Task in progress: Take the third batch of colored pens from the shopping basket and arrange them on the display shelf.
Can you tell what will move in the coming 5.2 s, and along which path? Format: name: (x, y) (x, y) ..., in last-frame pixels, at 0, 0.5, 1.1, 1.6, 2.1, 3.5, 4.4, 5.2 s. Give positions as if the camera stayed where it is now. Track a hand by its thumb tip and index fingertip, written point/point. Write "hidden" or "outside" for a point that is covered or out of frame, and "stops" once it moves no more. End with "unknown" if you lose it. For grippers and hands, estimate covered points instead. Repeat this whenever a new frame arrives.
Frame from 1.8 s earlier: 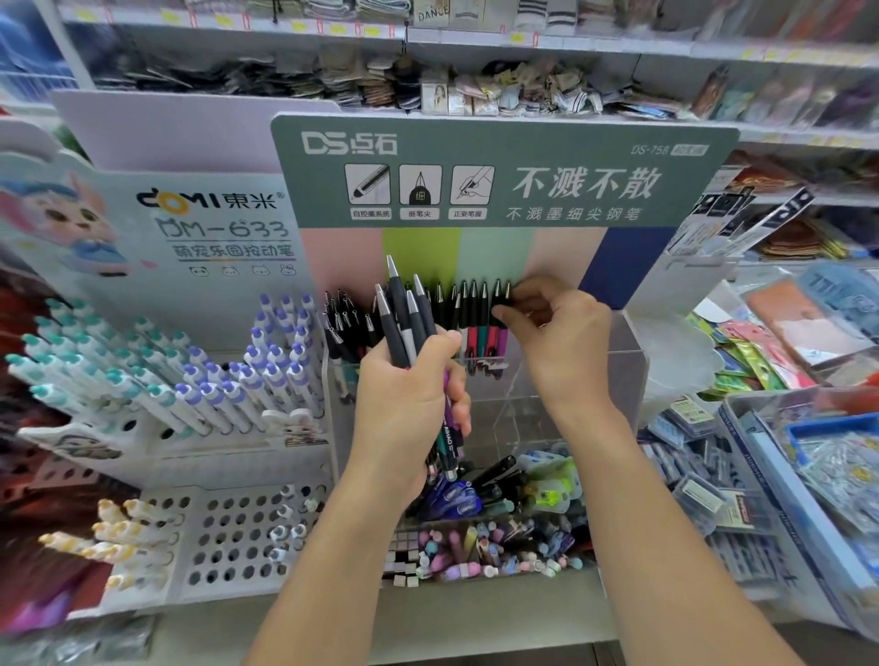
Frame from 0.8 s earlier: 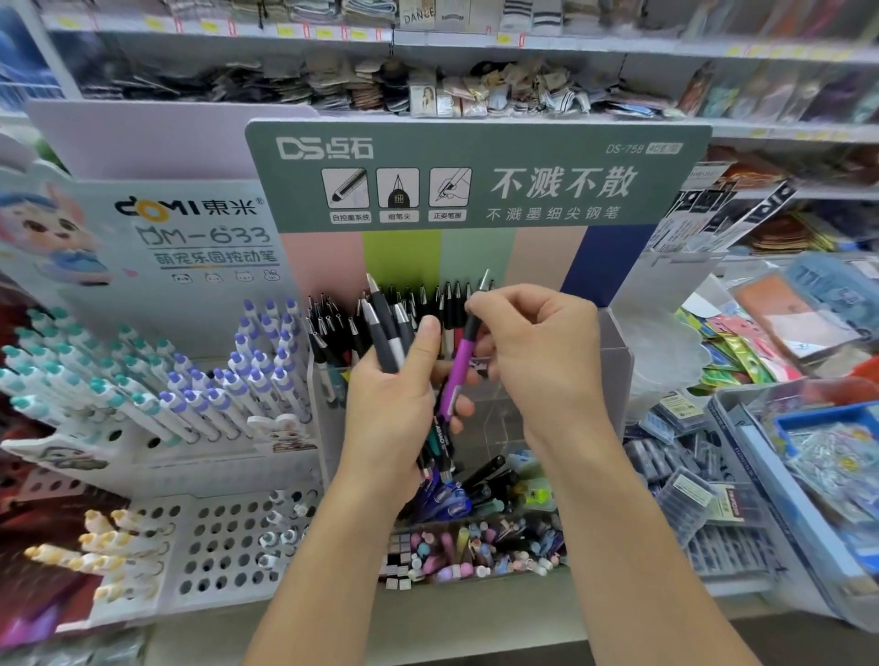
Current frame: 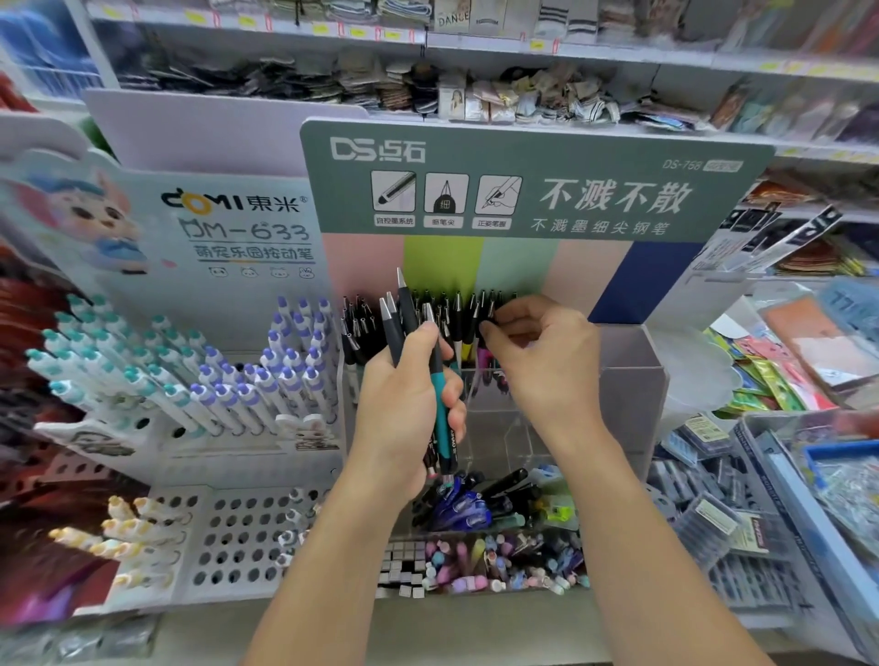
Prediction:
bunch of colored pens: (420, 373) (435, 377) (439, 384) (445, 385) (425, 385) (432, 389) (447, 384) (435, 388)
purple pen with black grip: (485, 350) (520, 349) (520, 349) hidden hidden hidden hidden hidden
teal pen with black grip: (439, 398) (454, 405) (461, 414) (484, 392) (493, 352) (493, 354) hidden hidden
white pen with black grip: hidden (429, 344) (439, 353) (446, 354) (418, 355) (552, 331) (514, 349) hidden
white pen with black grip: hidden hidden hidden hidden hidden (436, 371) (471, 359) (535, 327)
left hand: (435, 328)/(450, 360) (460, 321)/(465, 351) (472, 334)/(481, 362) (478, 334)/(493, 367) (449, 335)/(467, 365) (463, 350)/(478, 379) (484, 343)/(490, 377) (459, 356)/(472, 376)
right hand: (487, 321)/(490, 317) (517, 345)/(542, 331) (512, 336)/(532, 324) (507, 320)/(494, 338) (509, 299)/(503, 298) (588, 281)/(580, 281) (531, 312)/(531, 320) (554, 299)/(549, 297)

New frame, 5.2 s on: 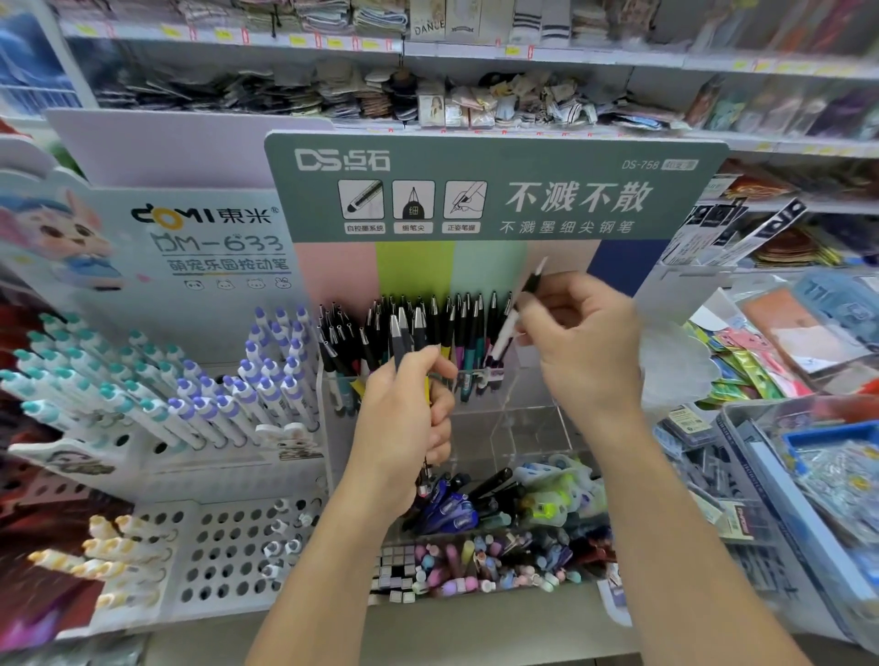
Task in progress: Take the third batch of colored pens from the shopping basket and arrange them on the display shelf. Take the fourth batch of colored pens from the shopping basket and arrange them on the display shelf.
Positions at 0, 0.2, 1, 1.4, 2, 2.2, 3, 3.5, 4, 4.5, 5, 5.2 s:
bunch of colored pens: (413, 391) (408, 386) (446, 396) (432, 398) (429, 393) (447, 396) hidden hidden hidden hidden hidden hidden
white pen with black grip: (510, 327) (487, 353) hidden hidden hidden hidden hidden hidden hidden hidden hidden hidden
yellow pen with black grip: (426, 387) (422, 383) (491, 384) (523, 324) (503, 356) stops
teal pen with black grip: hidden hidden hidden (436, 395) (442, 375) (469, 385) (464, 361) hidden hidden hidden hidden hidden
red pen with black grip: hidden hidden hidden hidden hidden (444, 398) (405, 372) (461, 349) (496, 333) (481, 360) stops
left hand: (435, 358)/(449, 378) (429, 359)/(438, 367) (475, 357)/(507, 371) (436, 350)/(460, 393) (442, 354)/(467, 375) (473, 360)/(501, 380) (401, 345)/(431, 343) (452, 356)/(476, 367) (435, 343)/(455, 346) (453, 344)/(474, 351) (542, 387)/(560, 399) (740, 492)/(758, 518)
right hand: (527, 299)/(521, 297) (491, 330)/(491, 317) (518, 329)/(510, 334) (553, 278)/(544, 285) (511, 330)/(526, 312) (483, 347)/(476, 349) (475, 319)/(474, 311) (481, 330)/(483, 327) (508, 306)/(508, 298) (480, 348)/(488, 334) (591, 380)/(606, 390) (867, 543)/(848, 564)

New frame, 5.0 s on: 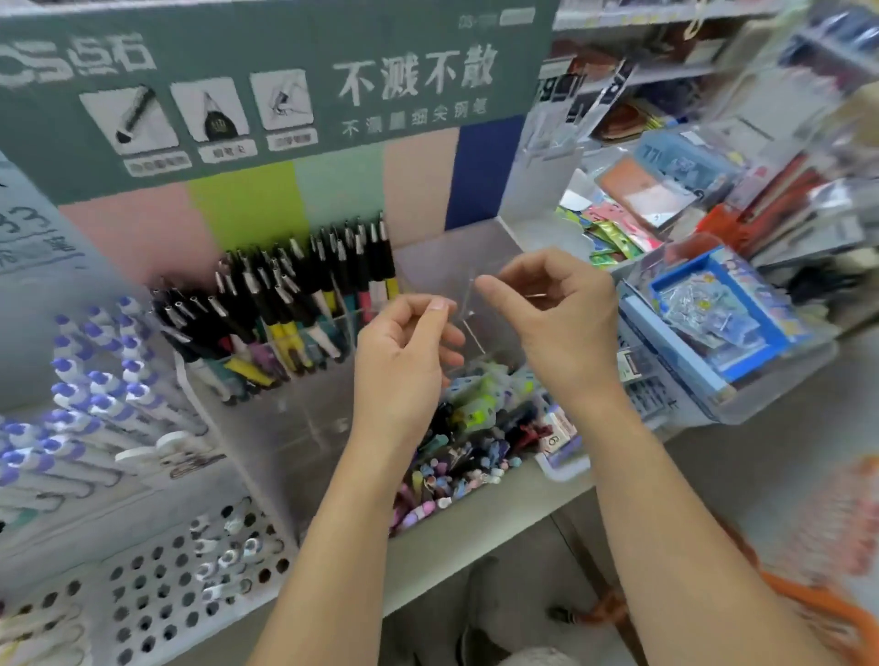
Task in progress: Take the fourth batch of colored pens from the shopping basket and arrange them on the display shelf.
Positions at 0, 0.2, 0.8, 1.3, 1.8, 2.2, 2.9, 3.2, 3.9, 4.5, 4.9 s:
left hand: (435, 301)/(455, 308) (625, 339)/(642, 355) outside outside outside outside outside outside outside outside outside
right hand: (480, 279)/(496, 285) (718, 345)/(708, 366) outside outside outside outside outside outside outside outside outside

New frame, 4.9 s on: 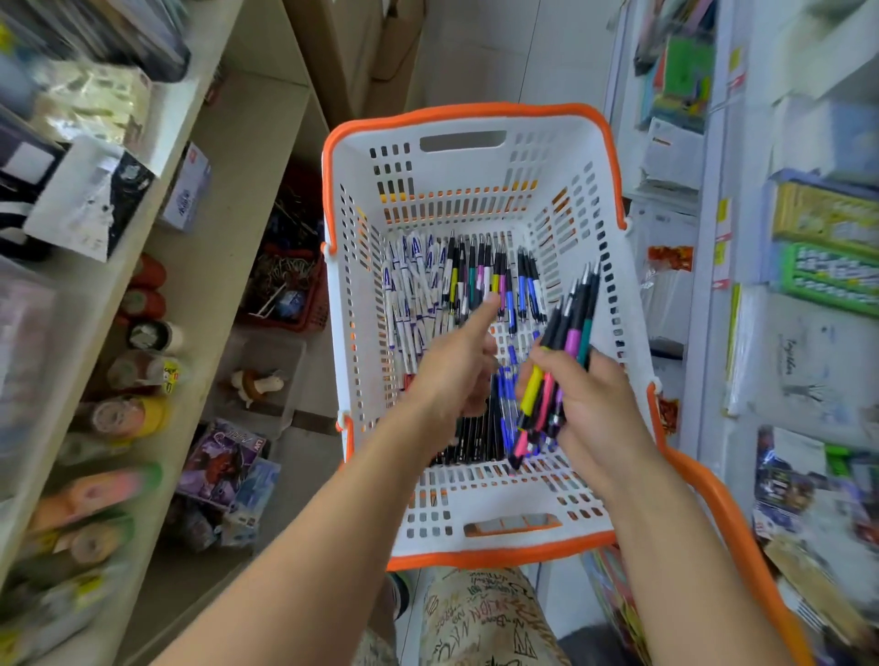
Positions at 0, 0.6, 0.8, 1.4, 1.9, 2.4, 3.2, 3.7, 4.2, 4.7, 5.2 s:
bunch of colored pens: (556, 364) (215, 380) outside hidden hidden hidden hidden hidden hidden hidden hidden
teal pen with black grip: (582, 343) (164, 381) outside hidden hidden hidden hidden hidden hidden hidden hidden
yellow pen with black grip: (533, 384) (72, 501) outside hidden hidden hidden hidden hidden hidden hidden hidden
left hand: (502, 296)/(498, 354) outside/(112, 499) outside unknown
right hand: (528, 349)/(527, 353) (30, 459)/(49, 459) outside unknown

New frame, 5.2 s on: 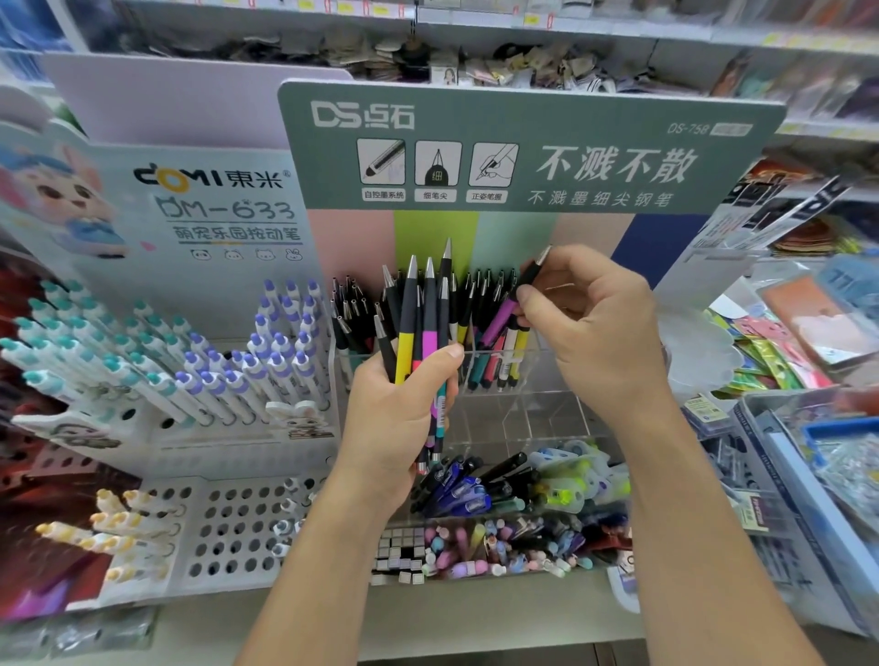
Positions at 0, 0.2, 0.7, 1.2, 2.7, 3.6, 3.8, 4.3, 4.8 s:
bunch of colored pens: (423, 354) (425, 353) (429, 356) (452, 369) (450, 373) (421, 362) (426, 361) (449, 365) (432, 365)
purple pen with black grip: (503, 313) (481, 336) (479, 345) hidden hidden hidden hidden hidden hidden
teal pen with black grip: (442, 378) (445, 377) (453, 381) (480, 393) hidden hidden hidden hidden hidden
blue pen with black grip: hidden hidden hidden hidden (489, 342) (510, 331) (500, 351) hidden hidden
purple pen with black grip: (430, 346) (432, 345) (438, 349) (470, 361) (467, 373) (439, 357) (445, 356) (475, 361) (589, 300)
red pen with black grip: hidden hidden hidden hidden hidden (424, 367) (430, 372) (457, 376) hidden
yellow pen with black grip: (405, 354) (407, 353) (412, 355) (442, 363) (439, 367) (412, 353) (418, 355) (448, 360) (436, 355)
left hand: (456, 346)/(448, 379) (459, 344)/(452, 369) (468, 345)/(460, 380) (502, 359)/(494, 370) (497, 368)/(489, 389) (463, 339)/(446, 380) (473, 343)/(452, 377) (509, 358)/(475, 382) (478, 331)/(467, 379)
right hand: (527, 290)/(518, 273) (490, 316)/(476, 306) (511, 315)/(526, 296) (497, 305)/(493, 305) (514, 293)/(507, 299) (517, 293)/(526, 277) (509, 320)/(516, 302) (488, 321)/(486, 315) (615, 273)/(615, 270)

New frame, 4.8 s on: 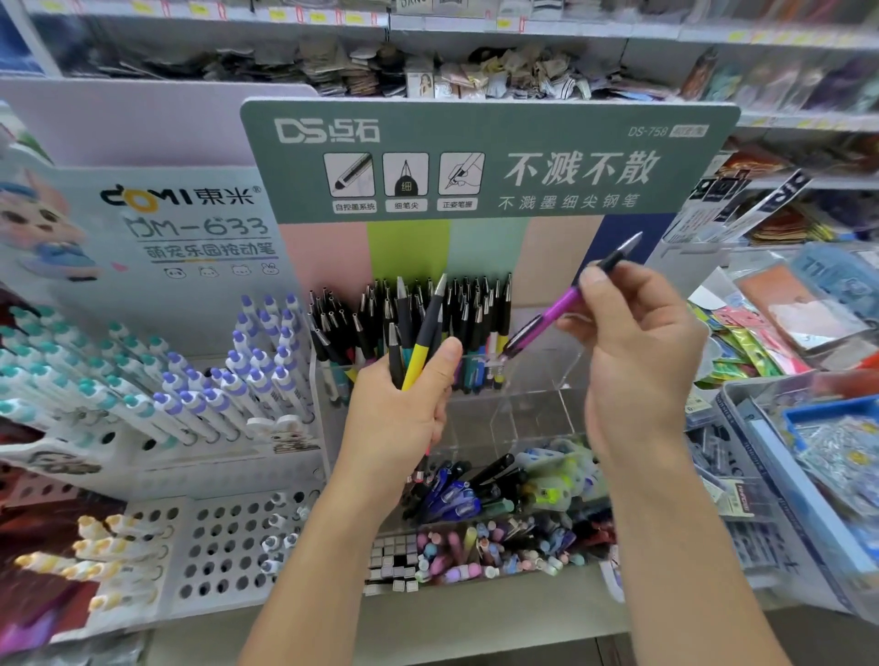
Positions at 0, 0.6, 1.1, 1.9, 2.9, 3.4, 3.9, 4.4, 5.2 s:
bunch of colored pens: (412, 373) (410, 375) (441, 376) (397, 369) (456, 382) (408, 377) (415, 372) (424, 369) (464, 379)
purple pen with black grip: (563, 302) (497, 335) (495, 341) (491, 351) hidden hidden hidden hidden hidden
red pen with black grip: hidden hidden (470, 378) (550, 295) hidden hidden hidden hidden hidden
red pen with black grip: hidden hidden hidden hidden (503, 378) (516, 330) (498, 346) (520, 355) (520, 355)
yellow pen with black grip: (416, 364) (415, 366) (448, 368) (401, 358) (462, 375) (414, 368) (427, 361) (442, 358) (551, 334)
left hand: (456, 338)/(448, 386) (449, 338)/(448, 386) (483, 344)/(477, 392) (426, 328)/(433, 376) (495, 358)/(500, 397) (446, 338)/(415, 399) (435, 338)/(445, 382) (446, 335)/(458, 376) (475, 340)/(512, 388)
right hand: (586, 275)/(586, 273) (496, 314)/(497, 297) (492, 312)/(485, 319) (610, 240)/(607, 247) (507, 346)/(493, 338) (539, 277)/(541, 272) (495, 288)/(501, 288) (494, 315)/(497, 320) (588, 306)/(587, 304)

